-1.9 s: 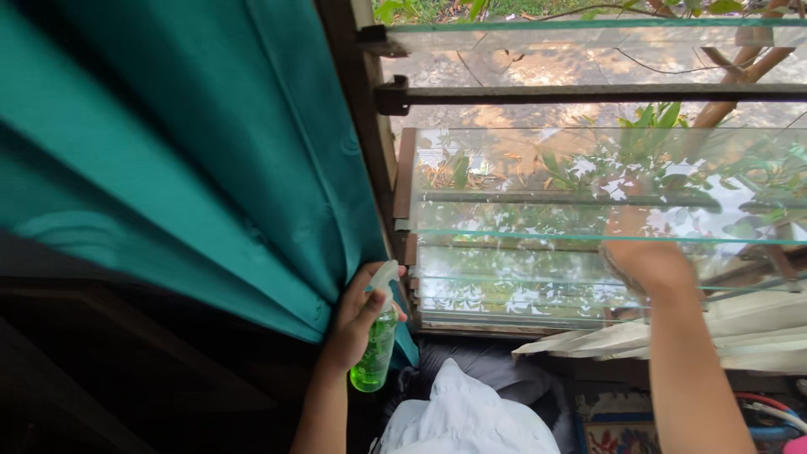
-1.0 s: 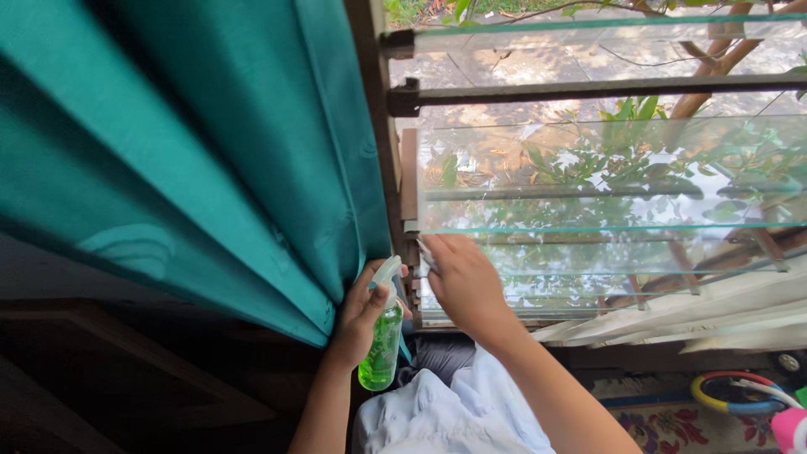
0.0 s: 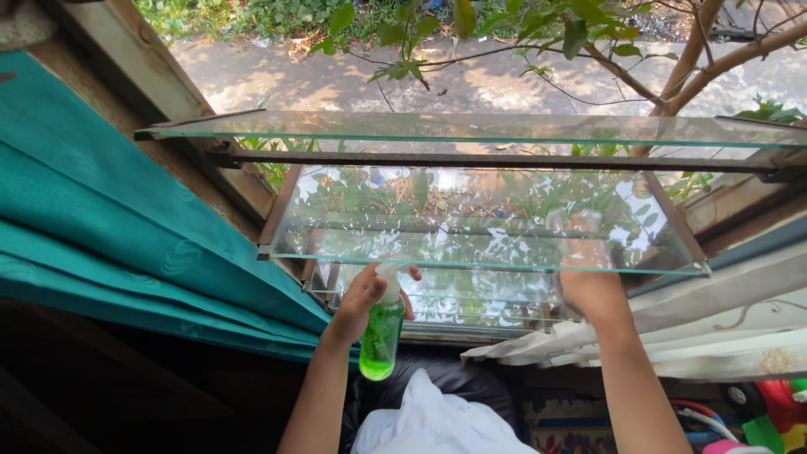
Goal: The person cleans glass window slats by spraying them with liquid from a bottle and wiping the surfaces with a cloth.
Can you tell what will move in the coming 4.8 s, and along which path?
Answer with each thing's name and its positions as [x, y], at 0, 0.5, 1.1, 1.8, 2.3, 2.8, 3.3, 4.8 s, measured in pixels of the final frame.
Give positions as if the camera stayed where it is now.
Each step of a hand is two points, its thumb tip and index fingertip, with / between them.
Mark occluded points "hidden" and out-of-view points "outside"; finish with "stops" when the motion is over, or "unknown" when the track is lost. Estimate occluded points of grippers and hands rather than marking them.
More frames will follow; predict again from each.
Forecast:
green spray bottle: [382, 328] [399, 320] [395, 314] [303, 347] [276, 347] [278, 354] [275, 349] [297, 327]
grey cleaning cloth: [574, 237] [594, 238] [591, 237] [547, 219] [387, 275] [320, 273] [445, 275] [331, 247]
left hand: [378, 279]/[409, 269] [395, 271]/[418, 292] [392, 266]/[421, 270] [285, 307]/[315, 284] [254, 311]/[287, 286] [254, 314]/[289, 288] [253, 313]/[287, 288] [276, 287]/[310, 261]
right hand: [567, 258]/[564, 227] [581, 263]/[581, 234] [561, 265]/[558, 251] [518, 237]/[525, 218] [421, 305]/[394, 270] [333, 282]/[333, 257] [463, 286]/[444, 262] [348, 261]/[344, 243]

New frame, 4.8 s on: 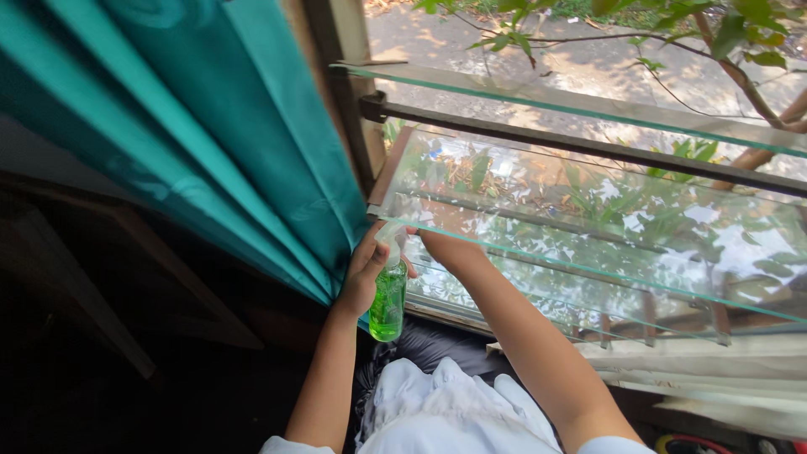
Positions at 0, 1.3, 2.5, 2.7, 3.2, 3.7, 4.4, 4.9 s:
green spray bottle: [388, 290] [494, 291] [501, 305] [494, 299] [415, 330] [417, 323] [392, 328] [400, 322]
grey cleaning cloth: [411, 214] [709, 238] [614, 265] [535, 273] [485, 240] [632, 244] [595, 247] [604, 299]
left hand: [382, 245]/[408, 225] [504, 249]/[525, 242] [512, 258]/[528, 271] [491, 254]/[513, 267] [390, 298]/[424, 274] [402, 289]/[431, 267] [374, 297]/[405, 270] [377, 290]/[406, 262]
right hand: [427, 233]/[423, 214] [684, 262]/[695, 254] [594, 289]/[591, 283] [547, 291]/[547, 273] [462, 247]/[476, 236] [607, 246]/[612, 232] [569, 255]/[573, 247] [601, 312]/[597, 283]

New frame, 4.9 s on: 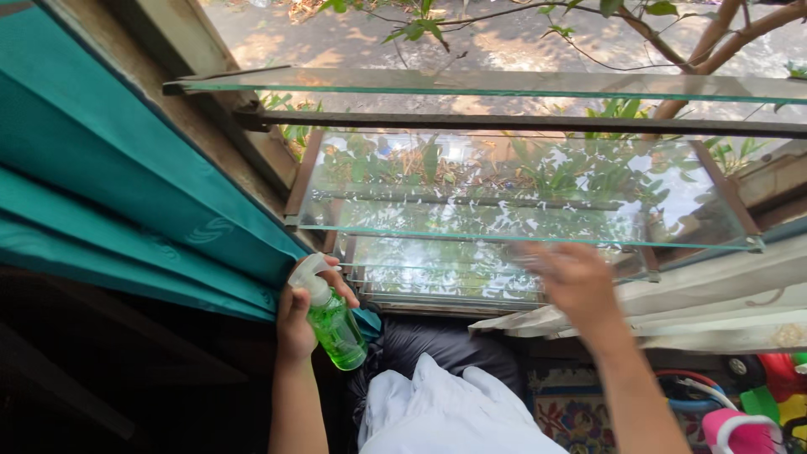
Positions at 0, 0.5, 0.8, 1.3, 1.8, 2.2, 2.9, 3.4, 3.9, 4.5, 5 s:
green spray bottle: [332, 320] [400, 315] [400, 319] [355, 333] [429, 343] [544, 387] [554, 381] [507, 311] [488, 289] [497, 284] [502, 284]
grey cleaning cloth: [536, 260] [422, 255] [620, 236] [421, 196] [524, 322] [628, 319] [625, 323] [590, 290] [578, 281] [634, 276] [645, 283]
left hand: [297, 293]/[335, 261] [374, 288]/[406, 260] [377, 290]/[408, 264] [326, 306]/[363, 274] [443, 311]/[455, 286] [588, 364]/[591, 336] [599, 361]/[579, 337] [530, 268]/[544, 254] [504, 238]/[526, 244] [507, 238]/[528, 247] [515, 238]/[534, 242]
right hand: [536, 273]/[526, 246] [431, 271]/[426, 241] [600, 250]/[615, 249] [405, 221]/[410, 203] [530, 319]/[513, 284] [662, 343]/[623, 279] [618, 354]/[607, 304] [601, 294]/[592, 277] [588, 292]/[590, 271] [626, 290]/[625, 269] [654, 309]/[656, 263]

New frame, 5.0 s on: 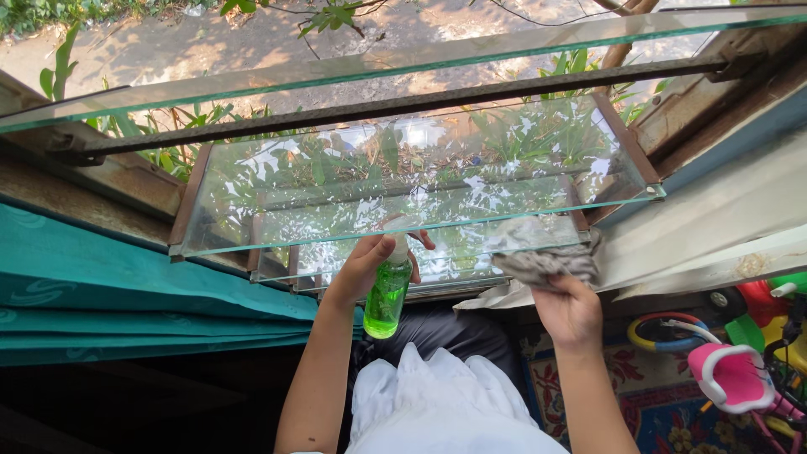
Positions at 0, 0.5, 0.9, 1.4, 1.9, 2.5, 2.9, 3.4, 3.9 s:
green spray bottle: [388, 286] [392, 287] [392, 287] [394, 287] [391, 287] [385, 289] [368, 297] [236, 328] [211, 329]
grey cleaning cloth: [546, 256] [539, 266] [542, 250] [552, 258] [457, 268] [487, 255] [431, 274] [465, 263] [407, 268]
left hand: [387, 240]/[422, 238] [390, 241]/[422, 238] [392, 244]/[424, 239] [391, 245]/[425, 241] [390, 242]/[424, 238] [387, 246]/[418, 233] [371, 261]/[410, 246] [222, 302]/[262, 268] [184, 310]/[224, 275]
right hand: [555, 281]/[556, 235] [554, 271]/[551, 254] [552, 264]/[555, 238] [556, 274]/[554, 242] [474, 275]/[469, 262] [498, 267]/[491, 251] [432, 284]/[430, 255] [461, 269]/[460, 256] [400, 286]/[394, 261]

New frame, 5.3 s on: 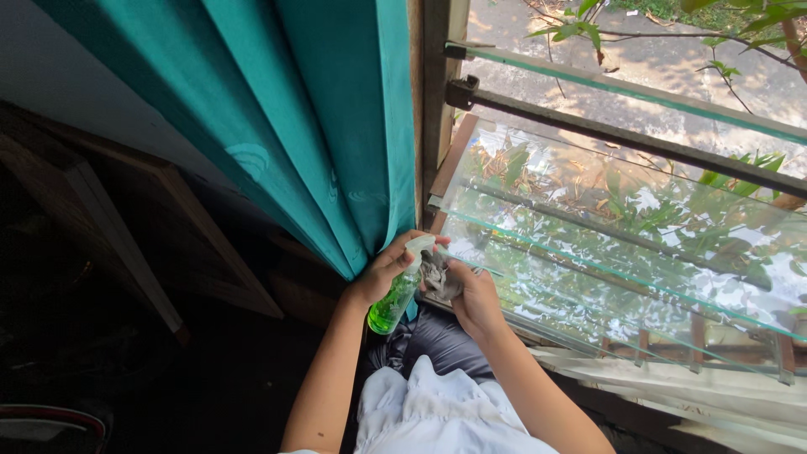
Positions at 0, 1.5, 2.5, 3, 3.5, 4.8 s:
green spray bottle: [396, 290] [408, 295] [416, 294] [422, 307] [487, 295] [474, 288]
grey cleaning cloth: [438, 272] [625, 306] [524, 275] [748, 409] [622, 336] [567, 337]
left hand: [409, 252]/[437, 239] [410, 255]/[437, 247] [413, 258]/[434, 252] [428, 266]/[444, 255] [502, 248]/[515, 273] [477, 249]/[505, 237]
right hand: [454, 262]/[444, 254] [597, 336]/[599, 300] [505, 283]/[506, 262] [775, 426]/[762, 407] [653, 351]/[638, 332] [619, 352]/[603, 324]

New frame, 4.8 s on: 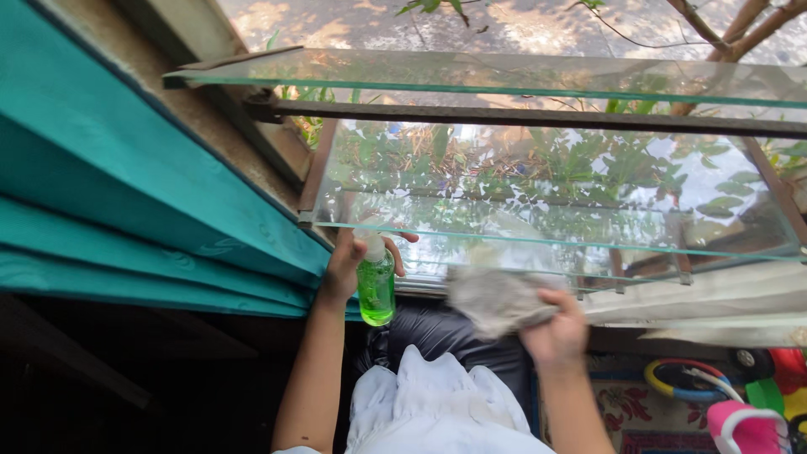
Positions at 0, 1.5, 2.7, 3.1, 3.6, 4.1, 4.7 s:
green spray bottle: [375, 280] [325, 306] [349, 315] [349, 329] [350, 337] [348, 335] [407, 343]
grey cleaning cloth: [502, 293] [381, 272] [679, 333] [413, 253] [509, 255] [529, 256] [606, 265]
left hand: [359, 244]/[398, 221] [319, 271]/[347, 250] [336, 283]/[354, 262] [329, 298]/[350, 272] [326, 304]/[348, 278] [329, 302]/[345, 278] [410, 304]/[421, 284]
right hand: [548, 292]/[531, 270] [401, 267]/[384, 254] [698, 366]/[720, 307] [420, 290]/[402, 251] [500, 288]/[509, 262] [510, 270]/[511, 247] [581, 274]/[588, 264]

